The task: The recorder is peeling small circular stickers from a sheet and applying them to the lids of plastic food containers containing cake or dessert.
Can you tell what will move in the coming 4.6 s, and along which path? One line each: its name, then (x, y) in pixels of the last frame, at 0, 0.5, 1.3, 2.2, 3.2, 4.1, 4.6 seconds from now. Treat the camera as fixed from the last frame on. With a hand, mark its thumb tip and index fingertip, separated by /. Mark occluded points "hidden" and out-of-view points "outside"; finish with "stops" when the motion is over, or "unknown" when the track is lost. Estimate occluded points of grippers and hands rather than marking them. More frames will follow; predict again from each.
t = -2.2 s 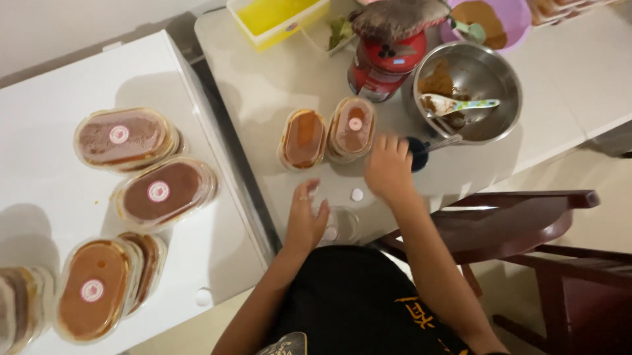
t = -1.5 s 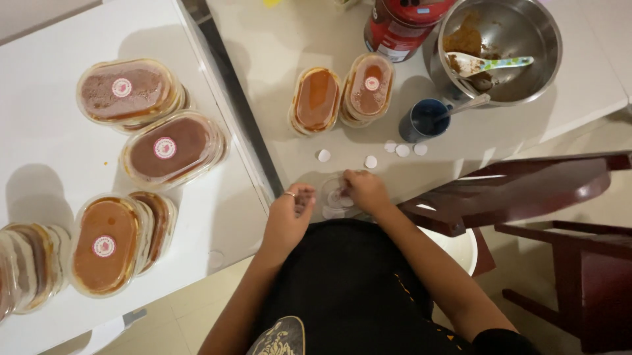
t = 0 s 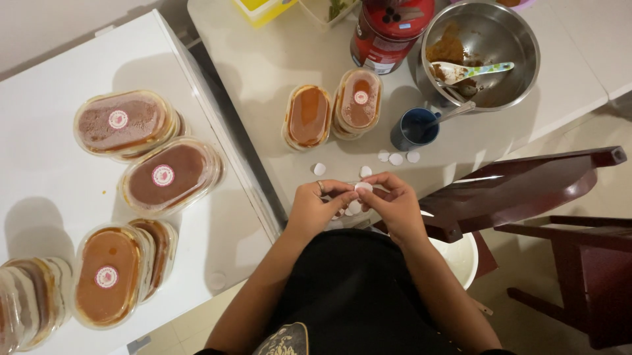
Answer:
round pink and white sticker: (363, 188) (356, 189) (362, 185) (354, 184) stops
left hand: (353, 194)/(354, 191) (349, 185)/(349, 184) (348, 189)/(354, 188) (348, 182)/(326, 195) (347, 181)/(326, 193) (357, 188)/(350, 186) (350, 186)/(343, 185)
right hand: (362, 192)/(364, 183) (361, 191)/(363, 181) (368, 189)/(376, 185) (358, 194)/(353, 181) (358, 191)/(350, 178) (364, 187)/(359, 182) (359, 195)/(355, 184)

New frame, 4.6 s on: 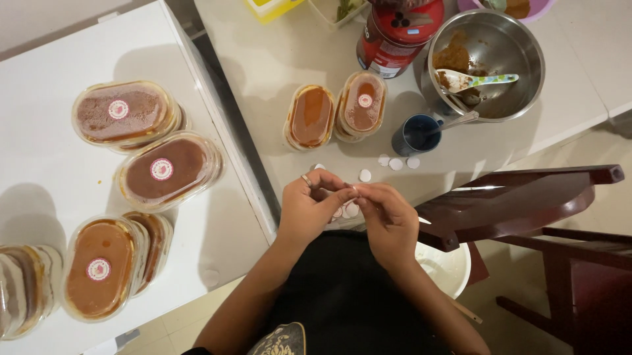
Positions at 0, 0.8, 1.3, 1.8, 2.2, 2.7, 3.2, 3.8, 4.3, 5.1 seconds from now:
round pink and white sticker: (353, 188) (355, 193) (356, 193) (359, 193) (358, 191) (365, 182) (366, 182) (363, 183) (367, 186) (370, 183)
left hand: (351, 191)/(343, 189) (351, 191)/(342, 188) (350, 192)/(342, 189) (354, 195)/(345, 193) (355, 194)/(348, 192) (363, 188)/(356, 182) (365, 193)/(357, 185) (363, 195)/(358, 187) (367, 198)/(360, 189) (369, 195)/(367, 185)
right hand: (360, 200)/(356, 189) (362, 200)/(355, 188) (362, 201)/(354, 189) (365, 201)/(357, 192) (364, 199)/(359, 189) (378, 186)/(365, 179) (377, 189)/(369, 183) (380, 190)/(371, 187) (380, 193)/(372, 190) (376, 194)/(371, 189)

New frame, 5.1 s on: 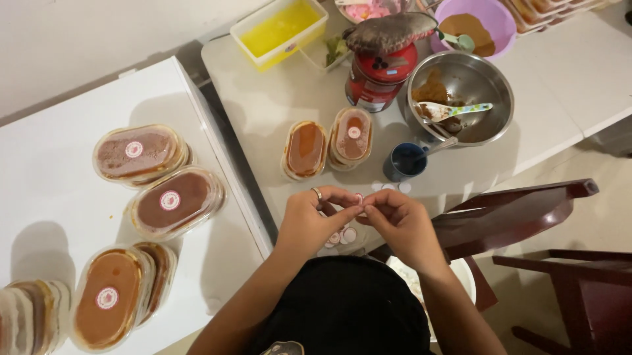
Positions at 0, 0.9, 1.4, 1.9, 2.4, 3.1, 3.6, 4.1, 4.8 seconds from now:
round pink and white sticker: (359, 199) (320, 185) (322, 195) (326, 167) (309, 149) (312, 151) (303, 148) hidden hidden
left hand: (358, 210)/(357, 200) (314, 189)/(315, 185) (315, 199)/(310, 187) (298, 216)/(316, 220) (285, 239)/(276, 226) (283, 239)/(269, 224) (280, 237)/(269, 226) (281, 235)/(270, 224) (279, 240)/(271, 230)
right hand: (367, 209)/(362, 205) (388, 201)/(411, 181) (332, 205)/(334, 186) (337, 166)/(336, 167) (315, 144)/(308, 139) (316, 146)/(315, 136) (311, 144)/(308, 139) (288, 179)/(298, 137) (284, 179)/(300, 138)

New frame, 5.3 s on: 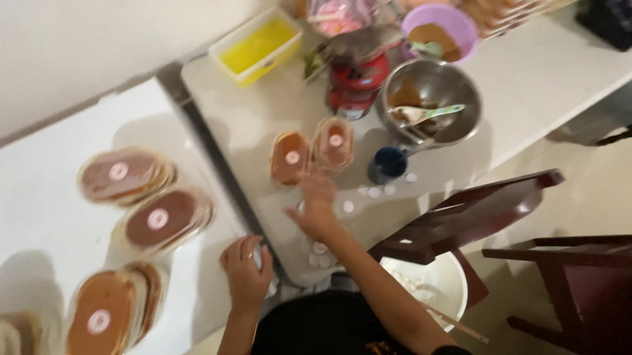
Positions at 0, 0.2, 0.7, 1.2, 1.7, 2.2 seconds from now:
round pink and white sticker: (292, 157) (292, 157) (292, 157) (292, 157) (295, 167) (302, 184)
stack of oval caramel dessert containers: (289, 158) (289, 158) (289, 158) (291, 165) (296, 172) (301, 189)
stack of oval dessert containers with foggy lid: (334, 144) (334, 144) (334, 144) (329, 155) (332, 155) (336, 171)
left hand: (264, 248)/(258, 237) (269, 248)/(261, 238) (272, 250)/(264, 238) (302, 174)/(266, 159) (299, 169)/(275, 164) (299, 192)/(271, 190)
right hand: (286, 211)/(303, 175) (346, 174)/(361, 169) (350, 144)/(372, 145) (337, 155)/(344, 154) (335, 160)/(337, 155) (342, 176)/(339, 173)

